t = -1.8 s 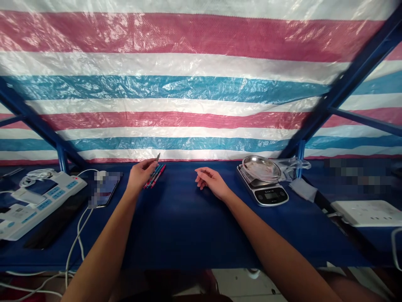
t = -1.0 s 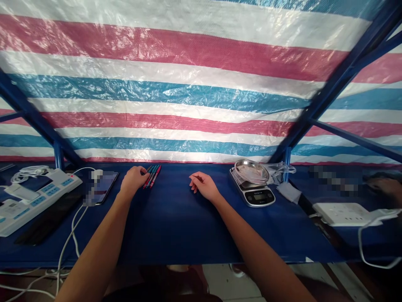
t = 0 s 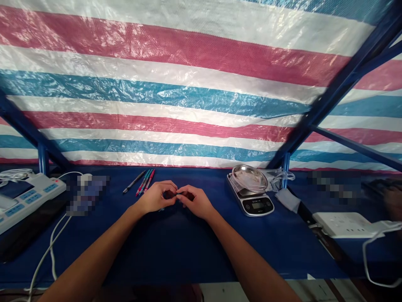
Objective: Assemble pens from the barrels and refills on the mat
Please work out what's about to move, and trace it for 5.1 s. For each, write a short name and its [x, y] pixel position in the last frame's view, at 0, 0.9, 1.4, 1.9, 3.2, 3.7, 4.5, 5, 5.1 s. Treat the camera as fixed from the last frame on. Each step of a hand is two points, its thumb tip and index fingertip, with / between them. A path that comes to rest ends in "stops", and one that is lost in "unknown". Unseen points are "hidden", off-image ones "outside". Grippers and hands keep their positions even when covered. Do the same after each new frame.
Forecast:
light blue pen barrel: hidden [172, 179] [172, 180] [172, 180] [169, 185] [173, 191] hidden hidden hidden
teal pen grip section: hidden [186, 182] [186, 184] [189, 184] [192, 183] [189, 186] [194, 186] [186, 192] [186, 191]
thin dark pen refill: hidden hidden hidden hidden [185, 185] [185, 189] [188, 191] [181, 198] [181, 198]
left hand: [178, 197]/[178, 198] [178, 182]/[181, 183] [179, 182]/[181, 185] [178, 181]/[181, 184] [178, 186]/[176, 178] [182, 192]/[183, 191] [183, 195]/[179, 196] [176, 190]/[180, 189] [174, 190]/[178, 188]
right hand: [178, 195]/[177, 189] [190, 180]/[190, 183] [188, 182]/[187, 184] [186, 187]/[189, 179] [194, 178]/[195, 181] [192, 181]/[193, 184] [196, 185]/[196, 185] [192, 194]/[189, 191] [192, 193]/[189, 191]

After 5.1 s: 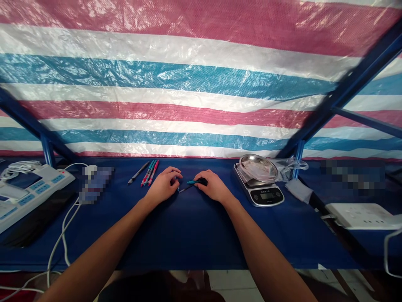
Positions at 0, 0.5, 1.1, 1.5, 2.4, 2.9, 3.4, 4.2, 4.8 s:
gray pen barrel: [139, 172] [139, 172] [139, 172] [139, 172] [144, 166] [185, 175] [179, 172] stops
teal pen grip section: [191, 182] [197, 171] [195, 181] [191, 184] stops
thin dark pen refill: [186, 189] [189, 171] stops
gray pen grip section: [131, 180] [131, 180] [131, 180] [131, 180] hidden hidden [191, 173] stops
left hand: [179, 181]/[183, 179] [181, 183]/[184, 178] [187, 184]/[190, 182] [187, 185]/[190, 182] [141, 169]/[143, 164] [182, 180]/[190, 176] [185, 175]/[187, 171] stops
right hand: [197, 184]/[194, 182] [200, 173]/[199, 171] [196, 181]/[196, 179] [194, 178]/[193, 179] [200, 174]/[198, 171] [190, 179]/[189, 176] [196, 172]/[195, 171] [191, 179]/[194, 178] [195, 173]/[193, 177]

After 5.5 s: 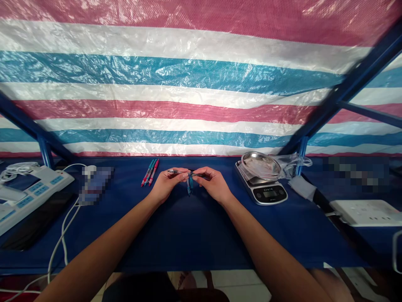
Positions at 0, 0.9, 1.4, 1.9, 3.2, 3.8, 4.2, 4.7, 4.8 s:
gray pen barrel: [178, 173] [168, 168] [177, 177] [186, 186] stops
gray pen grip section: [194, 174] [201, 171] [200, 173] hidden hidden hidden hidden [207, 174] [202, 177]
thin dark pen refill: hidden [193, 169] [190, 170] [187, 170] [195, 161] [191, 165] [192, 169] [190, 172] [190, 172]
left hand: [187, 175]/[187, 172] [180, 169]/[178, 165] [180, 170]/[179, 165] [184, 177]/[183, 174] [186, 178]/[186, 167] stops
right hand: [194, 178]/[194, 174] [199, 174]/[201, 172] [199, 175]/[197, 174] [198, 176]/[190, 176] [207, 174]/[202, 175] [199, 168]/[195, 168] [201, 174]/[196, 170] [206, 175]/[206, 175] [201, 178]/[202, 177]

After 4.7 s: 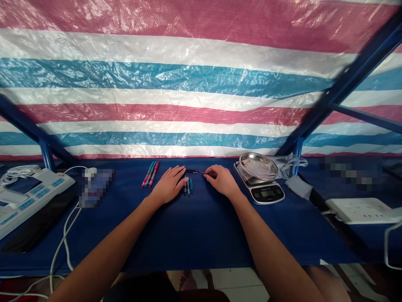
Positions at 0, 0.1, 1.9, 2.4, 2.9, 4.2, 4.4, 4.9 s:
gray pen grip section: [206, 174] [201, 178] [194, 184] stops
red pen barrel: [146, 179] [146, 179] [146, 179] [146, 179] [146, 179] [141, 178] [141, 179] [174, 187]

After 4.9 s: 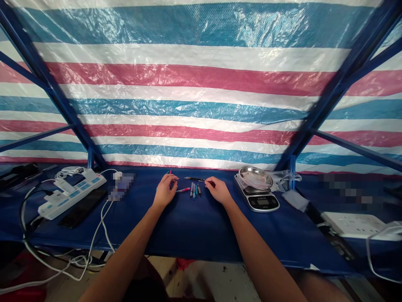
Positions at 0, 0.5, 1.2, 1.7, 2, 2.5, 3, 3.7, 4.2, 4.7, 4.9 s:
red pen barrel: [183, 190] [181, 189] [193, 171] [189, 175] [188, 176] [188, 177] [182, 174] [183, 199] [183, 199] [183, 197] [180, 197]
left hand: [176, 182]/[179, 180] [180, 190]/[180, 189] [194, 174]/[192, 165] [192, 178]/[190, 173] [192, 178]/[190, 173] [193, 179]/[192, 175] [188, 175]/[186, 175] [190, 182]/[189, 180] [180, 206]/[180, 191] [178, 200]/[179, 192] [176, 199]/[176, 190]

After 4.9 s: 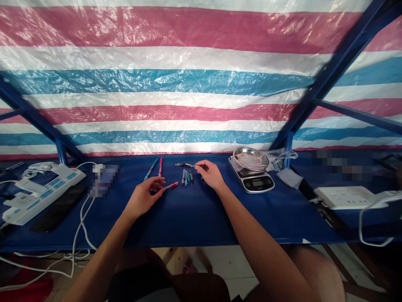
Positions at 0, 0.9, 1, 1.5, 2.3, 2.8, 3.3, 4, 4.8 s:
red pen barrel: [170, 186] [181, 179] [181, 179] [181, 179] [181, 179] [181, 179] [181, 179] [181, 179] hidden
left hand: [166, 189]/[165, 180] [179, 165]/[178, 160] [180, 165]/[181, 161] [176, 166]/[180, 166] [180, 166]/[183, 166] [181, 165]/[184, 166] [181, 165]/[185, 165] [178, 167]/[181, 166] [186, 174]/[190, 174]
right hand: [196, 166]/[196, 167] [196, 167]/[196, 166] [195, 168]/[194, 166] [203, 164]/[202, 162] [201, 166]/[201, 165] [203, 166]/[201, 163] [199, 165]/[198, 165] [195, 171]/[195, 170] [192, 174]/[187, 173]

